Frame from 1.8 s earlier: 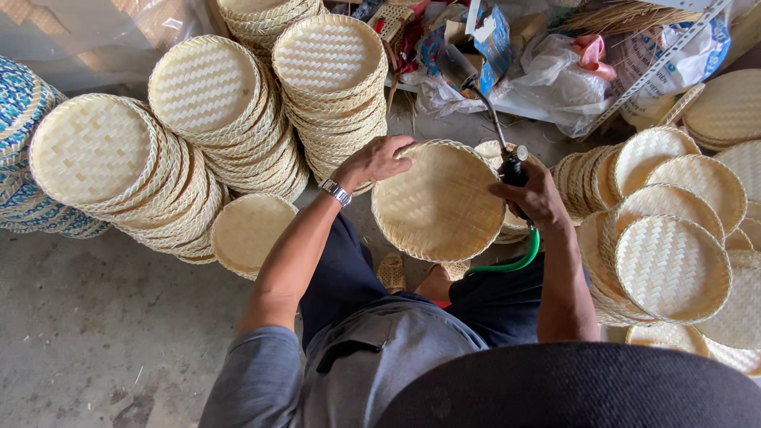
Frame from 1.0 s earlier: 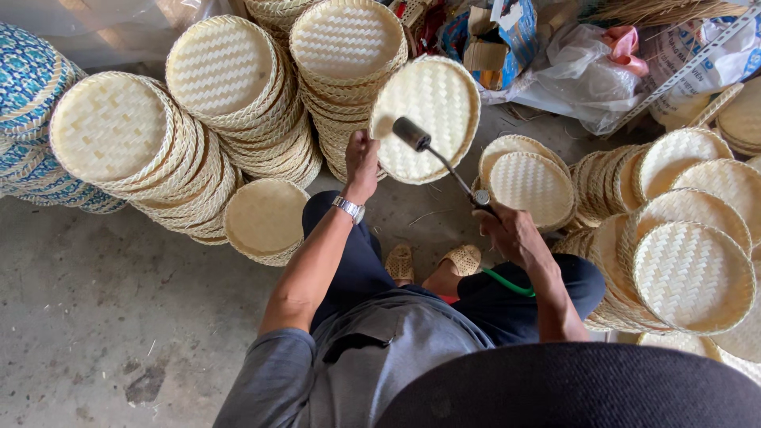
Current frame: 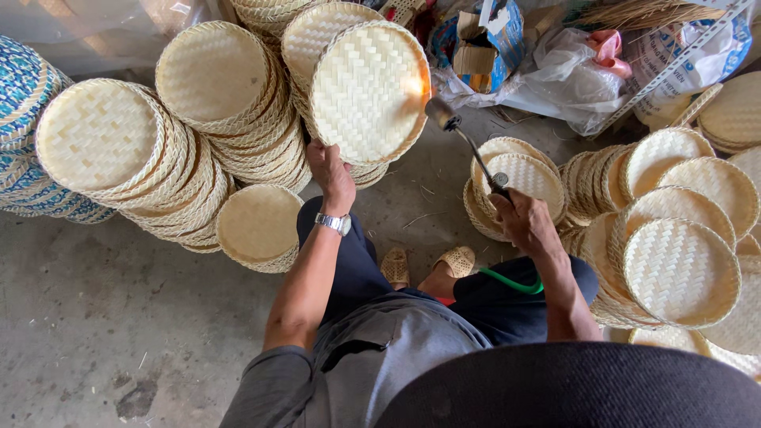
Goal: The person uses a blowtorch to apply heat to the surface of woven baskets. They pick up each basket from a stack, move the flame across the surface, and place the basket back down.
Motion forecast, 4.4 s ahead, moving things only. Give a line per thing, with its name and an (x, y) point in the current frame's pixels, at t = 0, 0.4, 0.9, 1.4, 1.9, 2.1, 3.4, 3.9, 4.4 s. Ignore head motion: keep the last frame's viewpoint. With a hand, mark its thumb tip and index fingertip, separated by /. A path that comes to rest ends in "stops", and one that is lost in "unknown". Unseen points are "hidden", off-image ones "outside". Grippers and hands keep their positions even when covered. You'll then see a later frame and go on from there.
blowtorch with green hose: (478, 156) (482, 151) (494, 136) (497, 133) (482, 138) (478, 140) (556, 164) (554, 170) (474, 174)
round woven bamboo basket: (370, 93) (376, 106) (376, 103) (384, 109) (399, 127) (404, 129) (431, 219) (430, 171) (415, 146)
left hand: (336, 146)/(330, 145) (339, 152)/(334, 147) (336, 148)/(333, 144) (340, 150)/(339, 149) (359, 161)/(357, 158) (361, 160)/(358, 158) (421, 219)/(419, 212) (428, 151)/(419, 155) (382, 136)/(388, 140)
right hand: (494, 200)/(496, 208) (502, 189)/(508, 204) (516, 175)/(518, 199) (520, 178)/(517, 204) (501, 177)/(499, 202) (499, 186)/(496, 208) (556, 213)/(543, 227) (549, 217)/(540, 233) (500, 216)/(501, 238)

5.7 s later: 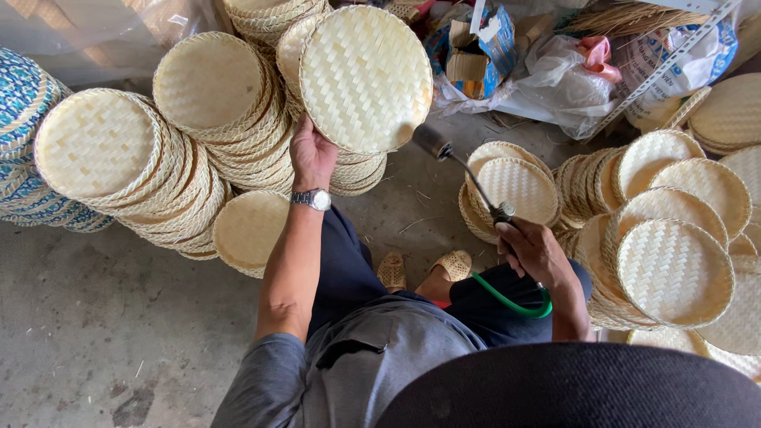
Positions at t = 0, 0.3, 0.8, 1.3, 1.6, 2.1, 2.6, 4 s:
blowtorch with green hose: (474, 181) (490, 165) (506, 155) (509, 153) (505, 144) (473, 169) (493, 162) (474, 185)
round woven bamboo basket: (365, 80) (365, 82) (368, 96) (373, 115) (381, 125) (400, 112) (393, 121) (373, 83)
left hand: (304, 111)/(310, 100) (295, 112)/(300, 101) (291, 109)/(296, 103) (305, 108)/(311, 101) (332, 113)/(340, 112) (345, 109)/(353, 108) (369, 122)/(374, 116) (328, 109)/(333, 94)
right hand: (502, 222)/(501, 244) (516, 208)/(515, 233) (530, 198)/(522, 220) (534, 195)/(527, 216) (530, 187)/(526, 214) (502, 213)/(499, 237) (526, 203)/(524, 228) (504, 216)/(509, 240)

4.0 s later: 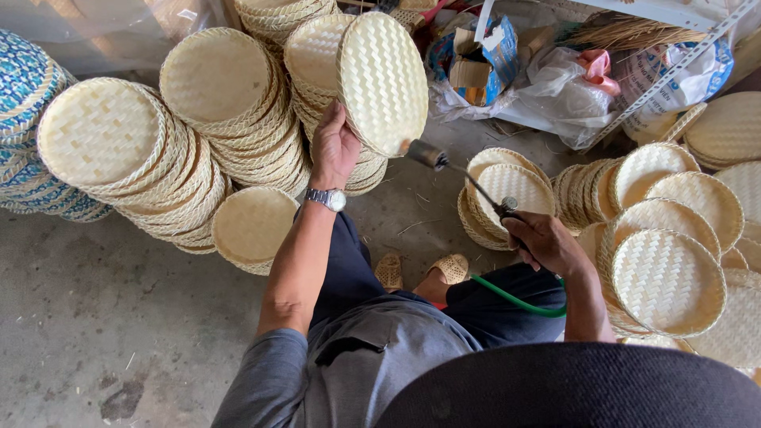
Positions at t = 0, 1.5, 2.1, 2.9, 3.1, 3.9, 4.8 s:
blowtorch with green hose: (478, 188) (520, 159) (571, 163) (574, 157) (577, 161) (485, 183) (487, 174)
round woven bamboo basket: (383, 84) (252, 222) (255, 228) stops
round woven bamboo basket: (514, 199) (514, 199) (514, 199) (508, 203) (492, 204) (396, 62) (386, 69)
left hand: (338, 107)/(343, 93) (284, 253)/(284, 245) (428, 204)/(431, 193) (485, 220)/(485, 220) (463, 222)/(462, 222) (372, 124)/(367, 124) (358, 132)/(352, 127)
right hand: (507, 220)/(510, 244) (529, 211)/(525, 233) (557, 199)/(550, 200) (551, 200)/(546, 203) (555, 201)/(547, 210) (500, 231)/(499, 247) (502, 212)/(503, 228)

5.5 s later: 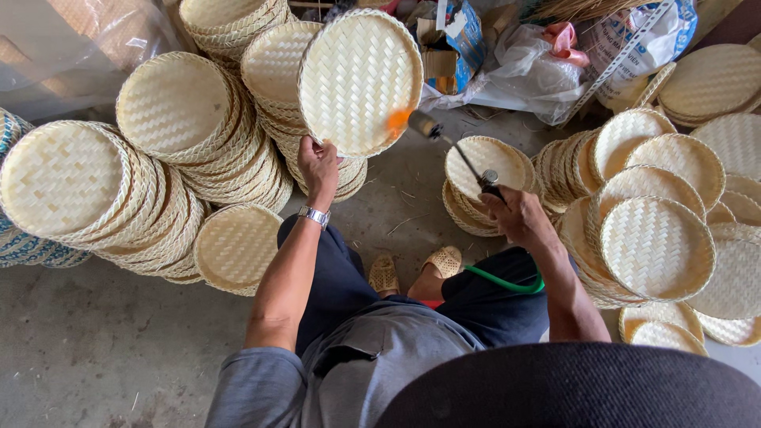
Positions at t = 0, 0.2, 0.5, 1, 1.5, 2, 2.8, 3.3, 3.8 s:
blowtorch with green hose: (466, 160) (462, 171) (473, 161) (480, 156) (481, 144) (476, 151) (443, 162) (414, 174) (487, 133)
round woven bamboo basket: (360, 83) (362, 89) (363, 101) (367, 110) (368, 123) (370, 132) (393, 151) (401, 154) (408, 165)
left hand: (330, 141)/(328, 138) (329, 143)/(328, 140) (326, 148)/(325, 145) (321, 147)/(320, 150) (320, 151)/(317, 156) (320, 153)/(317, 155) (351, 176)/(348, 177) (374, 198)/(373, 194) (401, 222)/(401, 211)
right hand: (484, 198)/(492, 212) (488, 200)/(492, 214) (495, 191)/(502, 209) (502, 184)/(508, 207) (503, 183)/(505, 206) (497, 182)/(501, 204) (463, 200)/(467, 220) (437, 213)/(440, 222) (455, 185)/(467, 187)

